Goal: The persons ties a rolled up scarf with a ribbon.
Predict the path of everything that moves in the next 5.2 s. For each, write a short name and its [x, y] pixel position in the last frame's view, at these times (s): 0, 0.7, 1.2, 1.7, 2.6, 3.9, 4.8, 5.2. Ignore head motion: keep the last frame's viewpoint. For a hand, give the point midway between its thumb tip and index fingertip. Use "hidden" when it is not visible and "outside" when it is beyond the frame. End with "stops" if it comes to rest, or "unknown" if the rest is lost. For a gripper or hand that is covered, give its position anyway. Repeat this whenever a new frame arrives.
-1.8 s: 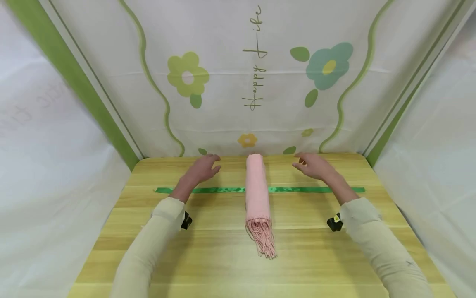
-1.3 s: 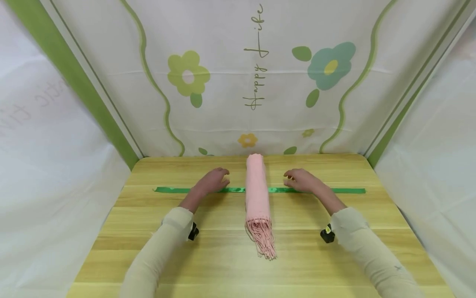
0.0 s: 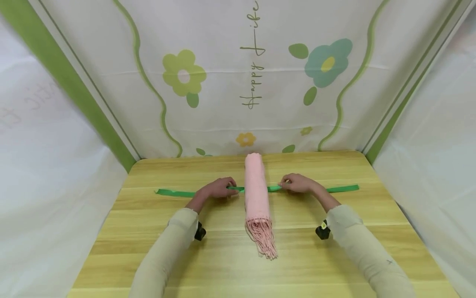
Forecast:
green satin ribbon: [271, 189] [271, 189] [271, 185] [271, 181] [265, 175] [261, 174] [261, 175] [257, 177]
left hand: [236, 192] [235, 188] [238, 183] [241, 179] [251, 172] [260, 177] [260, 172] [261, 172]
right hand: [282, 189] [285, 192] [281, 182] [278, 174] [268, 170] [259, 166] [264, 167] [259, 175]

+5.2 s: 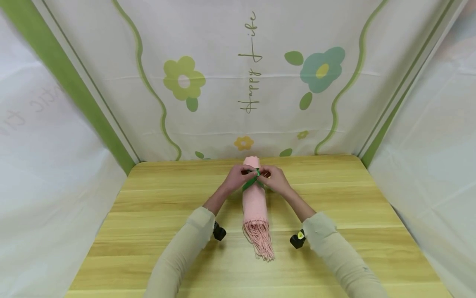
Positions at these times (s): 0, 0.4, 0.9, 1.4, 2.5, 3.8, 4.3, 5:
left hand: [258, 174] [254, 169] [252, 166] [250, 168] [228, 168] [213, 177] [212, 181] [199, 183]
right hand: [256, 177] [259, 174] [268, 166] [272, 165] [288, 166] [302, 178] [302, 181] [308, 181]

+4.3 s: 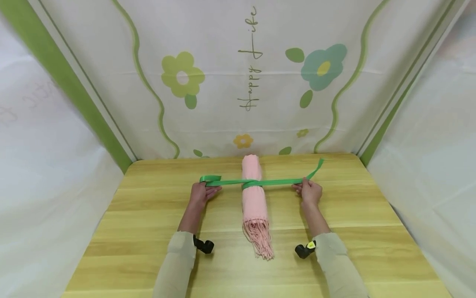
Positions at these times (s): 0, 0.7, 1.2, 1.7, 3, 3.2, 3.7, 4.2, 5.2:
left hand: [210, 180] [198, 182] [199, 182] [213, 178] [236, 178] [235, 177] [233, 176] [236, 175] [231, 178]
right hand: [302, 180] [308, 180] [307, 180] [295, 176] [274, 175] [270, 177] [272, 174] [269, 173] [272, 180]

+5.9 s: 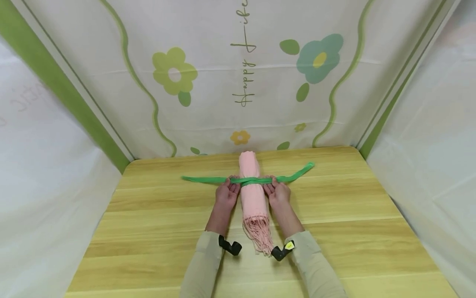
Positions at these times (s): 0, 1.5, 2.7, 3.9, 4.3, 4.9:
left hand: [230, 177] [239, 173] [252, 172] [252, 174] [250, 176] [249, 176]
right hand: [273, 177] [276, 173] [259, 162] [252, 167] [255, 170] [255, 174]

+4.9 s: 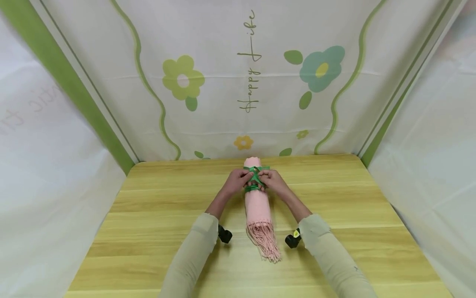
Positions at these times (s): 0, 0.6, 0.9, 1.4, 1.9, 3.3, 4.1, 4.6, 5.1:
right hand: [258, 178] [263, 172] [262, 174] [257, 175] [258, 179] [258, 173] [258, 172] [260, 171] [261, 168]

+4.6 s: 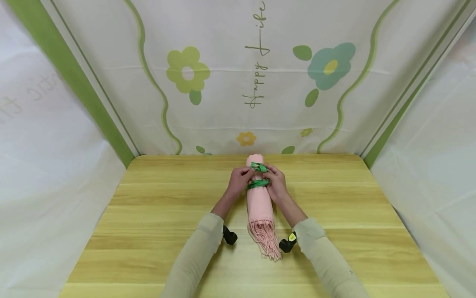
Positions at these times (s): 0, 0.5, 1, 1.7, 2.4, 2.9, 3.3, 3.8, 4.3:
right hand: [263, 169] [265, 166] [270, 164] stops

